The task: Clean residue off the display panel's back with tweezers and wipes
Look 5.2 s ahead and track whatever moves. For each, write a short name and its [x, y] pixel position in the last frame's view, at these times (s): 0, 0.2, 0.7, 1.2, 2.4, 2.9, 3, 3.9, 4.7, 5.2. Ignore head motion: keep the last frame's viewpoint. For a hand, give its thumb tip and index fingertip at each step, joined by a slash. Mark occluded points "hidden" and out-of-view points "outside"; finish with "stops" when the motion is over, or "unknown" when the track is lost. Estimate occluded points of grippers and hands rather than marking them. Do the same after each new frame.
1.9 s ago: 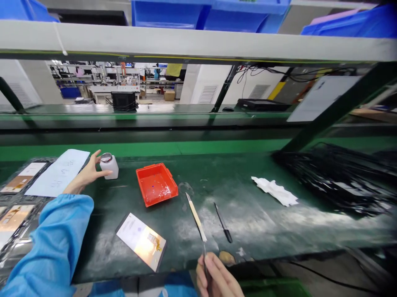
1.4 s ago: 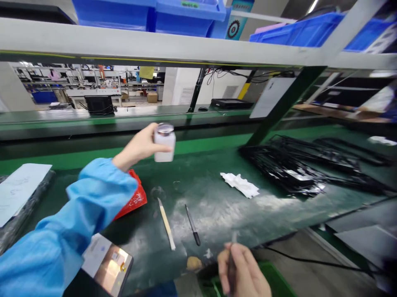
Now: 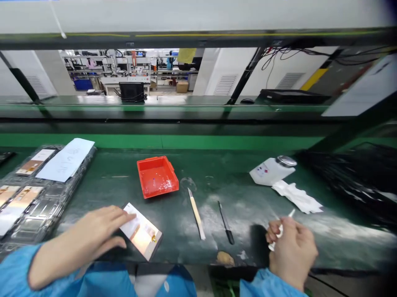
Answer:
silver metal tweezers: [283, 227] [284, 229] [218, 229] stops
black tweezers: [226, 224] [226, 224] [226, 224] [226, 224] [342, 215] [297, 193] hidden hidden [202, 204] [202, 219]
white wipe: [295, 196] [295, 196] [295, 196] [295, 196] [295, 196] [285, 188] hidden hidden [171, 220] [161, 207]
left hand: [125, 237]/[138, 216] [132, 252]/[146, 232] [145, 254]/[156, 232] [147, 255]/[157, 233] [156, 257]/[166, 237] [156, 254]/[163, 238] [156, 254]/[163, 238] [155, 254]/[164, 238] [167, 217]/[177, 219] [147, 208]/[151, 202]
right hand: [282, 212]/[285, 220] [292, 220]/[292, 225] [214, 226]/[215, 230] [224, 213]/[224, 212] [322, 205]/[331, 204] [290, 191]/[298, 188] unknown

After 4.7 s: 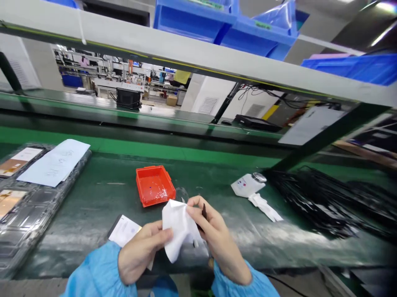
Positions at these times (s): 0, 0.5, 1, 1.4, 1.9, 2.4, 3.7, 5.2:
black tweezers: [204, 213] [201, 227] [177, 225] [170, 226] [174, 232] hidden hidden hidden
white wipe: [178, 228] [165, 215] [153, 217] [153, 216] [160, 228] [166, 234] [162, 250] [161, 249]
left hand: [174, 225]/[180, 227] [153, 216]/[156, 210] [152, 205]/[152, 210] [151, 211]/[152, 215] [163, 223]/[163, 226] [169, 238]/[163, 233] [148, 258]/[159, 242] [149, 260]/[158, 243]
right hand: [188, 206]/[189, 210] [180, 217]/[178, 208] [176, 224]/[171, 226] [163, 222]/[158, 209] [168, 232]/[166, 231] [169, 241]/[164, 240] [167, 250]/[164, 259] [168, 246]/[164, 251]

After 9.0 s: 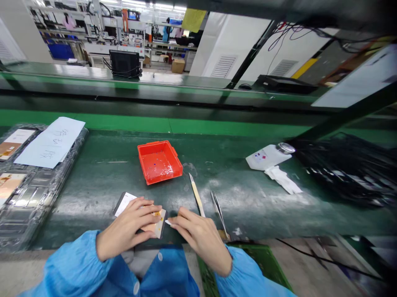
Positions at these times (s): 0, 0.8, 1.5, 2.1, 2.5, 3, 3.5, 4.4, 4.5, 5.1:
display panel with white and copper back: [139, 214] [140, 215] [139, 215] [139, 214] [139, 215] [140, 214] [143, 225] [143, 225] [144, 224] [141, 220]
silver metal tweezers: [218, 212] [218, 212] [218, 212] [218, 212] [219, 210] [187, 251] [181, 257] [179, 256] [180, 256] [180, 260]
black tweezers: hidden hidden hidden [220, 175] [224, 183] stops
white wipe: [169, 223] [169, 224] [175, 214] [213, 171] stops
left hand: [154, 235]/[164, 219] [154, 234]/[163, 219] [154, 234]/[163, 219] [153, 233]/[162, 218] [154, 234]/[162, 219] [156, 242]/[165, 213] [155, 259]/[173, 227] [155, 259]/[172, 230] [155, 258]/[172, 231] [158, 254]/[172, 247]
right hand: [175, 223]/[171, 225] [175, 223]/[171, 226] [184, 212]/[179, 214] [215, 171]/[213, 167] [218, 204]/[221, 199] [188, 252]/[186, 252] [181, 261]/[175, 255] [179, 260]/[175, 262] [179, 259]/[175, 262] [174, 253]/[175, 262]

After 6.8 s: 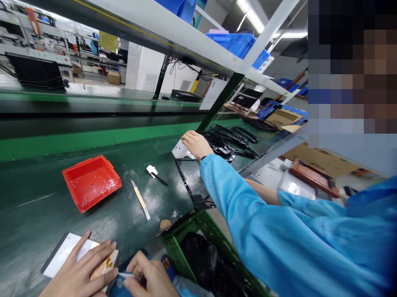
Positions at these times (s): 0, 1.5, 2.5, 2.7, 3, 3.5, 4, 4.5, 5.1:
display panel with white and copper back: [79, 262] [74, 267] [76, 267] [75, 267] [70, 262] [75, 268] stops
silver metal tweezers: [130, 276] [108, 285] [106, 284] [106, 283] [100, 289] [111, 282] [106, 286] [105, 282] [105, 280]
left hand: [109, 286]/[120, 270] outside/[115, 249] outside/[115, 261] outside/[113, 262] [112, 273]/[110, 274] [109, 259]/[112, 236] outside/[115, 248] outside/[115, 250] outside/[111, 270]
right hand: [131, 268]/[128, 277] [128, 278]/[124, 277] [125, 271]/[129, 285] [127, 271]/[128, 278] [125, 277]/[119, 272] [131, 273]/[128, 269] [124, 279]/[122, 276] [124, 276]/[121, 276] [123, 271]/[125, 281]

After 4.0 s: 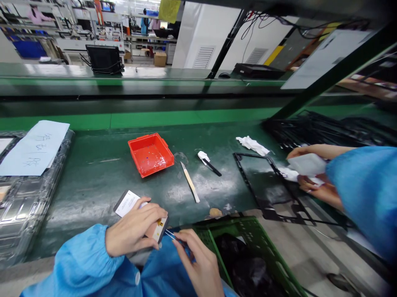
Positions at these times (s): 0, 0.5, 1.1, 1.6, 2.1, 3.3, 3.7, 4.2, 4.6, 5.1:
display panel with white and copper back: [141, 215] [141, 215] [141, 215] [140, 214] [140, 214] [135, 213] [129, 212] [122, 212] [122, 212] [126, 210]
silver metal tweezers: [178, 240] [176, 238] [174, 236] [176, 239] [174, 237] [207, 190] [206, 181] stops
white wipe: [203, 157] [203, 157] [203, 157] [203, 157] [203, 157] [203, 157] [202, 155] [163, 214] [148, 265] [163, 214]
left hand: [163, 250]/[169, 215] [163, 250]/[169, 216] [164, 250]/[165, 230] [162, 247]/[169, 234] [162, 251]/[168, 211] [157, 239]/[164, 209] [152, 231]/[156, 202] [166, 214]/[164, 211] [158, 282]/[153, 271] [145, 215]/[150, 205]
right hand: [176, 242]/[173, 239] [175, 240]/[171, 239] [174, 236]/[174, 244] [173, 238]/[176, 240] [174, 236]/[174, 244] [204, 188]/[204, 191] [205, 155]/[205, 159] [176, 220]/[169, 222] unknown

